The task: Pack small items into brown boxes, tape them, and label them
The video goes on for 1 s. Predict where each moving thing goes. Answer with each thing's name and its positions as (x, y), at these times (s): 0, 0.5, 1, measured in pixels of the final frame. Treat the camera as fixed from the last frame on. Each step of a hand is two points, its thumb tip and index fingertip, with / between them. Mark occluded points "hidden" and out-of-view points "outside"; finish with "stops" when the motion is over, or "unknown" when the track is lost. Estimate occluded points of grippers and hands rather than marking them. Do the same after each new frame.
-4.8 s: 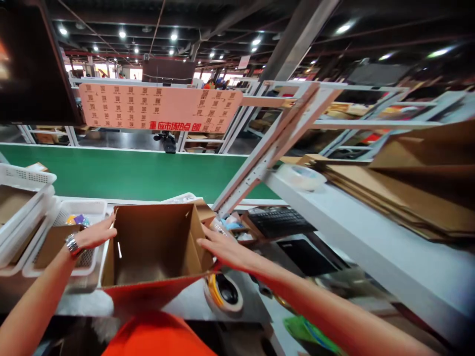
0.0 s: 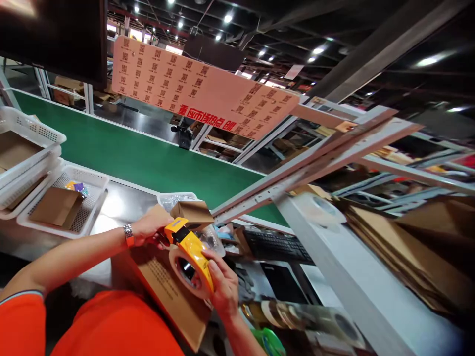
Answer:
large brown cardboard box: (167, 289) (165, 286) (167, 276)
left hand: (178, 217)/(175, 233) (169, 217)/(158, 225) (132, 200)/(124, 208)
right hand: (208, 258)/(194, 252) (196, 266)/(192, 246) (188, 263)/(184, 246)

